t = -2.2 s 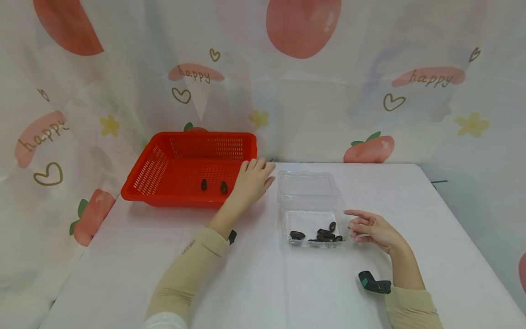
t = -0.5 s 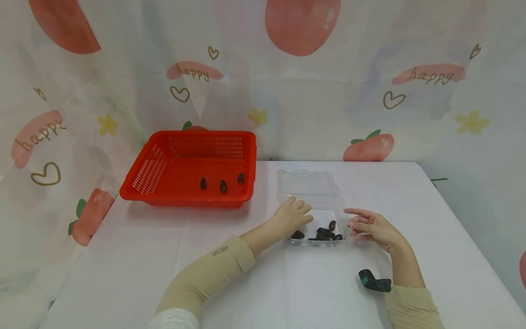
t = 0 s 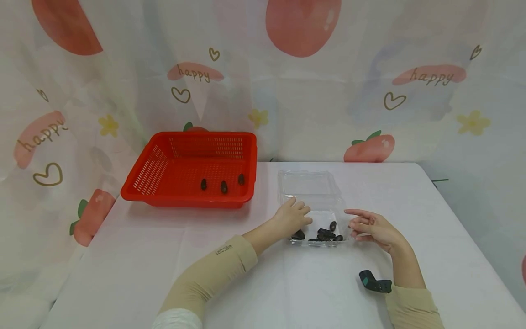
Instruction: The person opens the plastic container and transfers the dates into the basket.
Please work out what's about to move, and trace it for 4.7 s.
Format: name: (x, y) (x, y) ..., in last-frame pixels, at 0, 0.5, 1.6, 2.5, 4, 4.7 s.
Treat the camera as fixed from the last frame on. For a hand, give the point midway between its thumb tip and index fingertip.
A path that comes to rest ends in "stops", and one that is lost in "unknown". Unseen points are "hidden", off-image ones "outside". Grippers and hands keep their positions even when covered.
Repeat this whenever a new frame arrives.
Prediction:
dark date: (298, 235) (303, 233) (309, 221) (290, 184) (235, 173) (236, 192)
left hand: (311, 223) (312, 224) (316, 218) (295, 185) (243, 174) (246, 176)

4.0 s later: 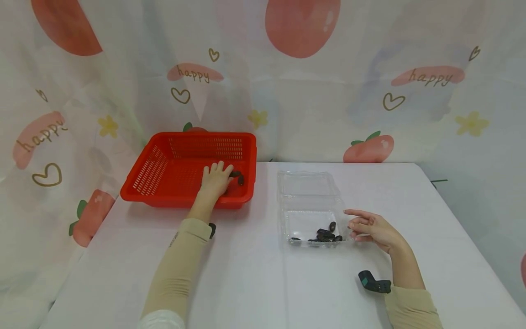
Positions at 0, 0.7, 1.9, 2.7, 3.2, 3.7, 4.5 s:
dark date: (235, 174) (236, 193) stops
dark date: (295, 239) (295, 239) (295, 239) (295, 239) (295, 239) (299, 232) (304, 226)
left hand: (242, 175) (245, 177) (304, 199) (313, 228) (312, 230) (309, 225) (311, 220)

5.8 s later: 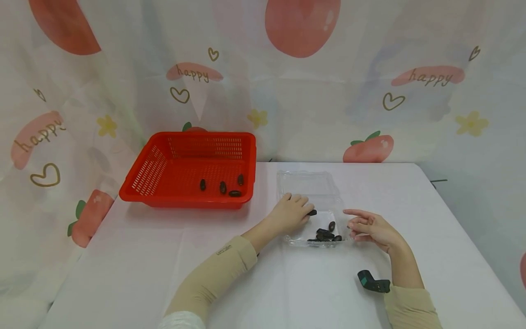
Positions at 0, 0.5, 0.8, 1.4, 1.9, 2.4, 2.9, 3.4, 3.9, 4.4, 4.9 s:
dark date: (311, 213) (302, 195) (282, 177) (233, 161) (213, 165) (213, 170) (229, 177) stops
left hand: (318, 213) (307, 195) (287, 180) (243, 163) (223, 167) (223, 170) (225, 169) (244, 162) (288, 186) (316, 211) (331, 221)

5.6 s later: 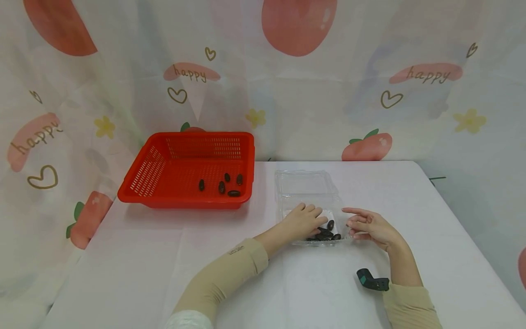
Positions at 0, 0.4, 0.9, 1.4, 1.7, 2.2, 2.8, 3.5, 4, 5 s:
dark date: (325, 232) (324, 231) (325, 231) (328, 223) (325, 213) (299, 182) (251, 160) (218, 156) (213, 163) hidden
left hand: (330, 226) (331, 229) (331, 228) (334, 222) (330, 212) (302, 182) (256, 163) (225, 160) (221, 164) (242, 160)

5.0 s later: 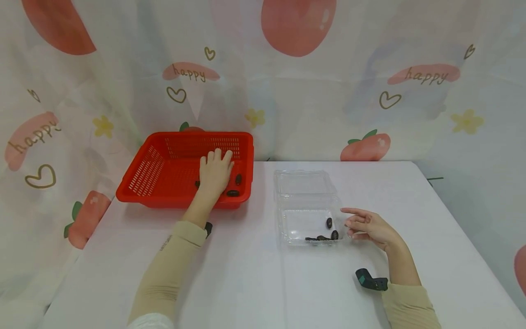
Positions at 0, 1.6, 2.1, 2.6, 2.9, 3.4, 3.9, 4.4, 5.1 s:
dark date: (323, 239) (323, 239) (323, 239) (325, 237) (321, 232) (322, 230) (323, 231) (323, 223) (311, 199)
left hand: (242, 160) (333, 234) (331, 238) (331, 236) (327, 230) (327, 229) (328, 230) (328, 223) (315, 199)

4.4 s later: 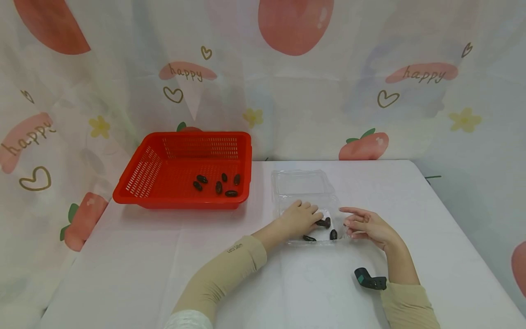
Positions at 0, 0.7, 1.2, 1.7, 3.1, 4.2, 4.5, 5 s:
dark date: (321, 223) (309, 199) (276, 177) (236, 169) (188, 172) (186, 192) stops
left hand: (327, 222) (313, 198) (280, 179) (242, 173) (196, 172) (197, 171) (208, 160) (263, 168)

